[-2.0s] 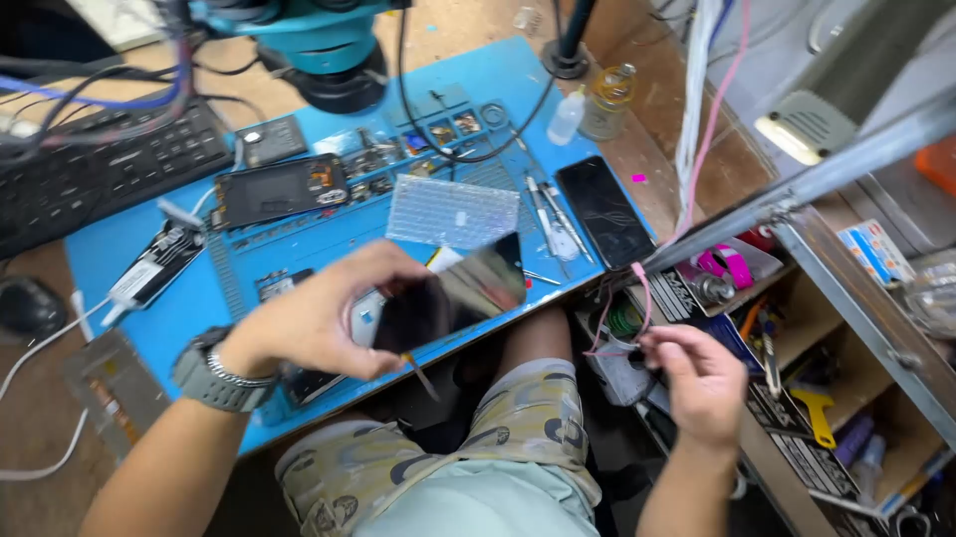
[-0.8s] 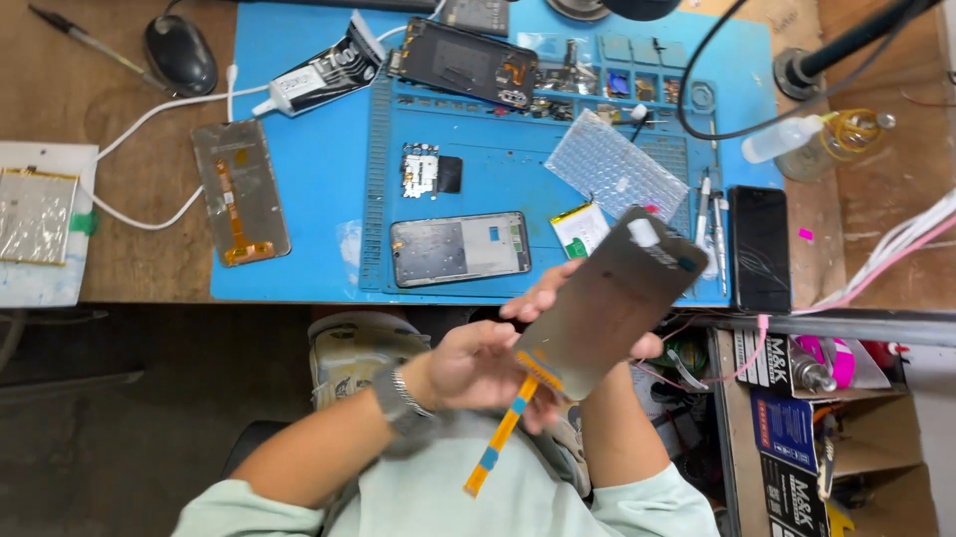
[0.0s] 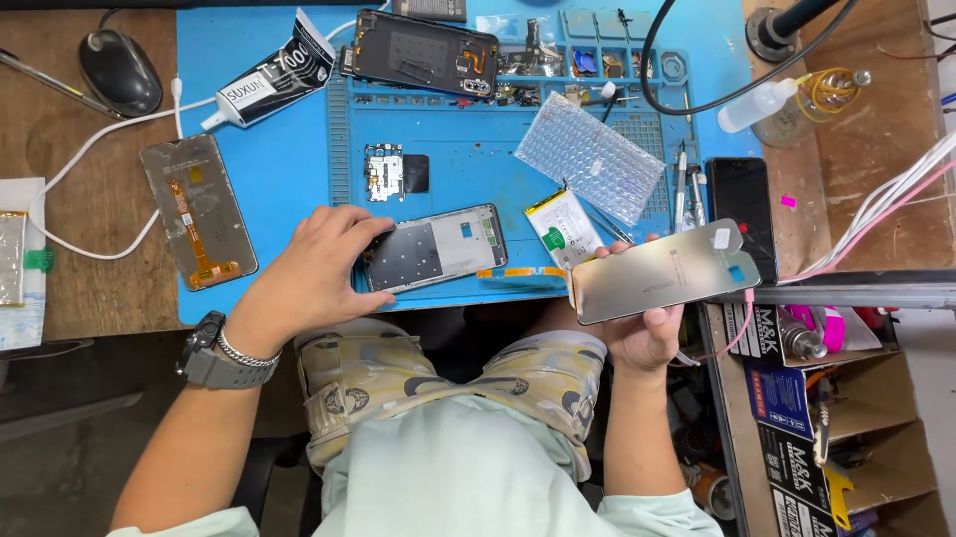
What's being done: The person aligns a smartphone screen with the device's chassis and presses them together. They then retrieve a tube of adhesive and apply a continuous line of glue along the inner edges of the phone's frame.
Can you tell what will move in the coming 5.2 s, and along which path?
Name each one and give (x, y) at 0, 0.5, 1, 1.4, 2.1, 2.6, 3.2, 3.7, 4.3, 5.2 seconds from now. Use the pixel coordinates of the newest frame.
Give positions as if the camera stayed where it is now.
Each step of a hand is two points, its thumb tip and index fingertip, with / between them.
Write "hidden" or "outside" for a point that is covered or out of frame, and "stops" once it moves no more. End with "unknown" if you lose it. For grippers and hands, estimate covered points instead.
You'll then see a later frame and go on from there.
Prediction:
replacement phone screen with orange flex cable: (665, 272) (646, 266) (662, 269) (673, 287) (649, 289) (586, 287) (504, 254) (466, 267) (472, 278) (415, 263)
phone chassis frame: (432, 249) (447, 250) (501, 222) (480, 230) (412, 267) (442, 294) (462, 277) (453, 270) (453, 280) (403, 280)
left hand: (381, 300)/(389, 228) (389, 308)/(406, 227) (490, 275)/(494, 165) (463, 285)/(462, 180) (412, 334)/(418, 203) (453, 366)/(450, 231) (466, 339)/(460, 246) (475, 332)/(459, 251) (476, 331)/(469, 227) (363, 250)/(438, 193)
right hand: (648, 316)/(652, 232) (615, 309)/(649, 231) (628, 316)/(667, 235) (639, 336)/(672, 245) (624, 348)/(656, 246) (565, 351)/(577, 261) (508, 337)/(508, 245) (490, 341)/(492, 255) (488, 346)/(479, 265) (470, 349)/(462, 340)

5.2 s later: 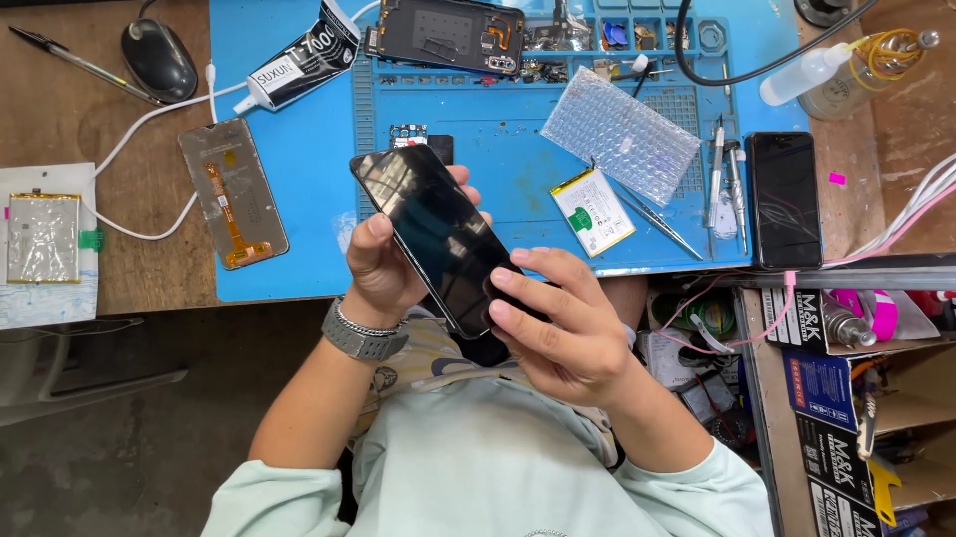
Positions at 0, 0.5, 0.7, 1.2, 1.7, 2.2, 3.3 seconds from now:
replacement phone screen with orange flex cable: (439, 239) (437, 253) (434, 257) (440, 271) (475, 318) (480, 343) (509, 318)
phone chassis frame: (427, 251) (429, 261) (431, 262) (438, 275) (478, 322) (482, 345) (508, 232)
left hand: (388, 226)/(463, 170) (387, 241)/(467, 177) (382, 252)/(470, 181) (385, 270)/(485, 198) (425, 338)/(518, 266) (437, 358)/(527, 295) (540, 192)/(473, 213)
right hand: (494, 325)/(486, 315) (501, 328)/(481, 332) (491, 347)/(485, 347) (501, 361)/(496, 371) (464, 463)/(455, 353) (490, 395)/(539, 258) (545, 295)/(518, 250)

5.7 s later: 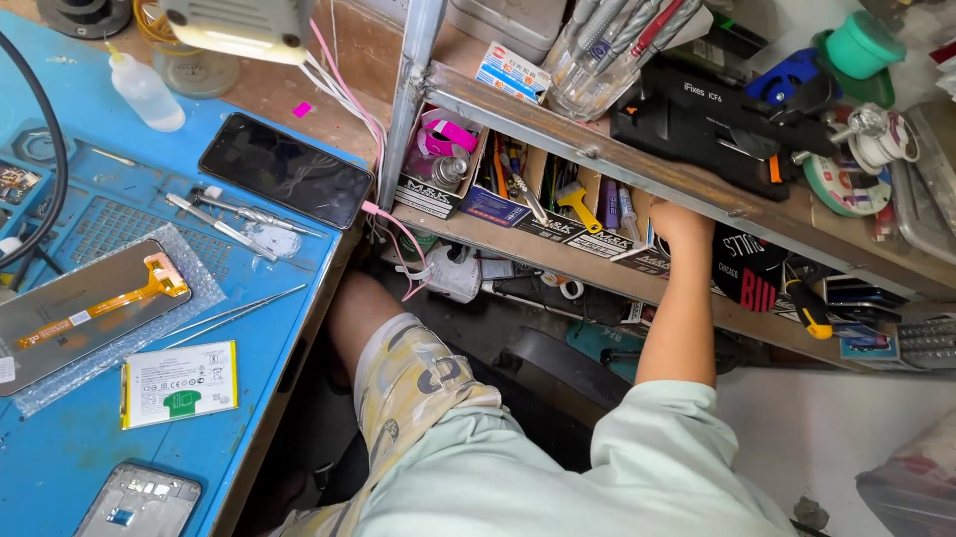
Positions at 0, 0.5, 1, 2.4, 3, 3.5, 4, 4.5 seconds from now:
right hand: (631, 195)/(633, 192) (604, 199)/(608, 194) (593, 184)/(622, 170) (218, 529)/(216, 520) outside outside outside (207, 532)/(198, 534)

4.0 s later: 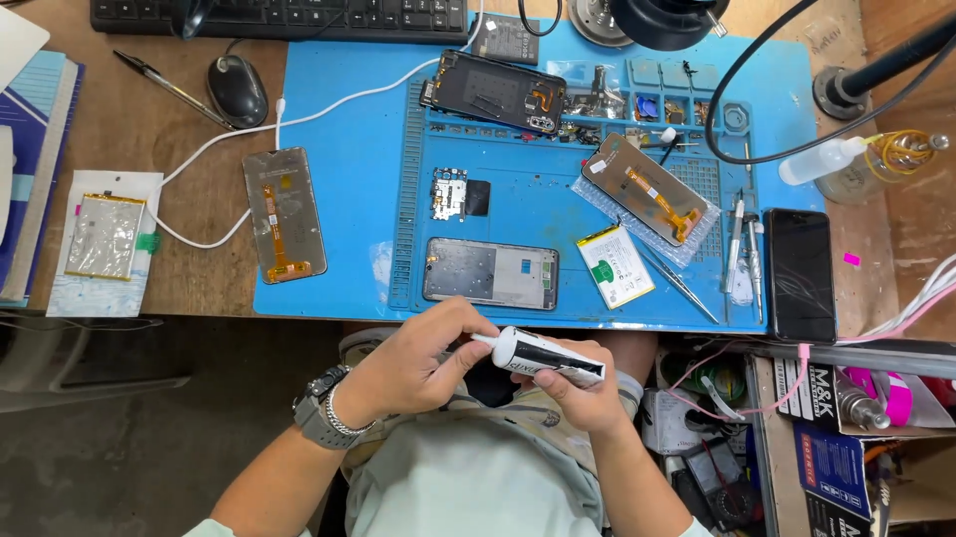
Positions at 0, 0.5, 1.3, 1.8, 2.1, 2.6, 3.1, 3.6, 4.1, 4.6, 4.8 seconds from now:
phone chassis frame: (491, 274) (491, 274) (491, 274) (492, 275) (489, 274) (532, 270) (516, 352) (526, 352) (526, 360) stops
black and white adhesive tube: (547, 358) (592, 335) (577, 354) (588, 359) (600, 361) (614, 356) (575, 418) stops
small white tube cap: (482, 340) (439, 148) stops
left hand: (489, 343)/(504, 337) (431, 145)/(434, 140) (513, 334)/(532, 312) (449, 309)/(454, 234) (435, 305)/(449, 231) (530, 324)/(534, 218) (459, 392)/(518, 291) (470, 394)/(521, 295) (470, 409)/(523, 304) stops
right hand: (537, 371)/(516, 357) (581, 348)/(562, 337) (565, 371)/(543, 355) (576, 375)/(559, 356) (589, 375)/(572, 354) (602, 370)/(591, 342) (555, 429)/(578, 384) (554, 424)/(569, 375) stops

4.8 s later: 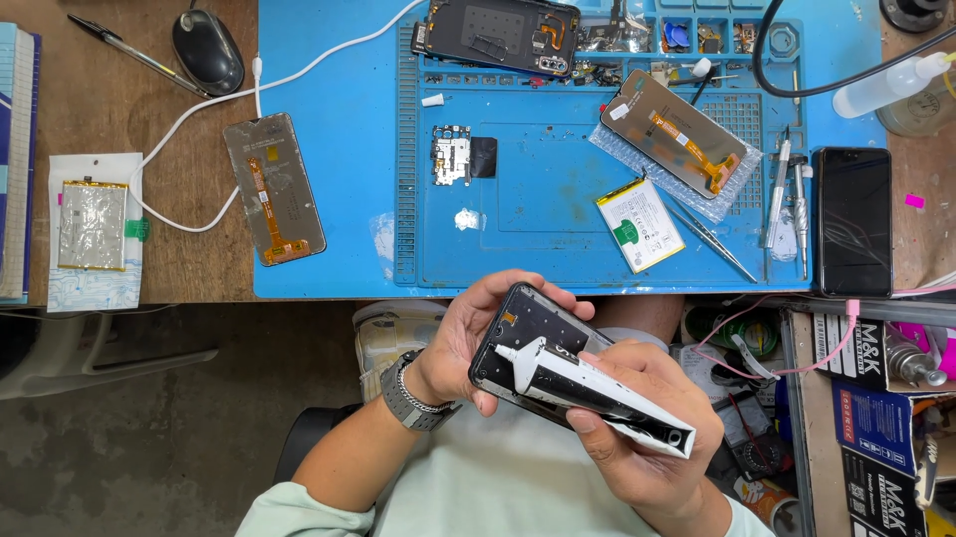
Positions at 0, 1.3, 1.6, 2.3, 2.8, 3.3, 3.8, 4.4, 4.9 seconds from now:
black and white adhesive tube: (599, 397) (599, 396) (599, 394) (600, 397) (596, 405) (597, 402) (594, 405) (591, 414) (589, 416)
right hand: (579, 411)/(591, 358) (581, 408)/(588, 360) (582, 407)/(588, 359) (582, 410)/(590, 362) (579, 419)/(585, 369) (579, 416)/(586, 367) (576, 421)/(581, 373) (574, 430)/(578, 377) (571, 433)/(573, 380)

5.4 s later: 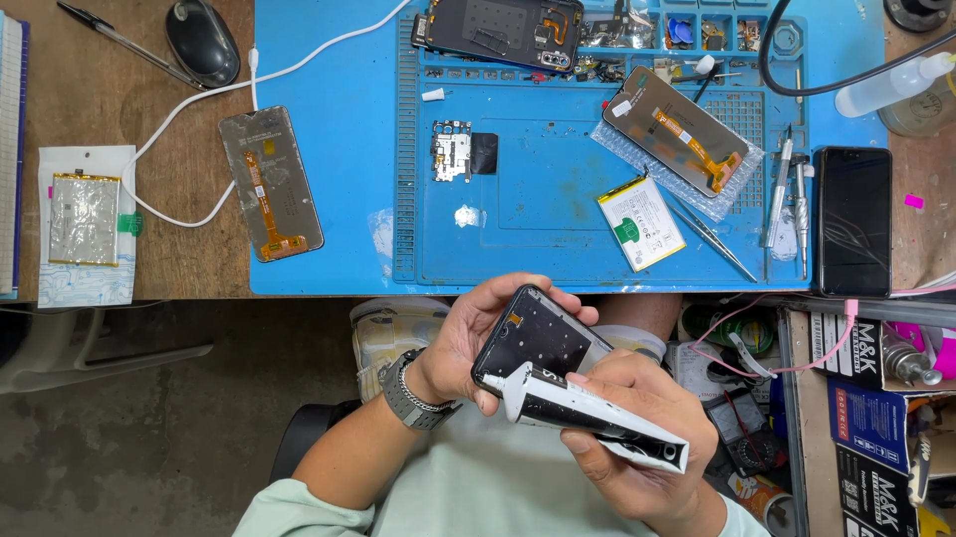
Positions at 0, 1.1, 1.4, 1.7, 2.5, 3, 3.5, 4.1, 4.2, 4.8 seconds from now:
phone chassis frame: (542, 346) (523, 362) stops
black and white adhesive tube: (592, 416) (596, 370) (593, 365) (593, 365) (594, 365) (594, 368) (593, 371) stops
left hand: (488, 405)/(544, 284) (482, 289)/(580, 287) (488, 293)/(583, 298) (491, 302)/(545, 319) (488, 306)/(542, 321) (490, 303)/(584, 302) stops
right hand: (575, 433)/(575, 380) (573, 383)/(592, 342) (571, 375)/(592, 341) (572, 375)/(589, 341) (571, 376)/(588, 342) (571, 377)/(585, 353) (572, 380)/(583, 347) (571, 384)/(584, 347) stops

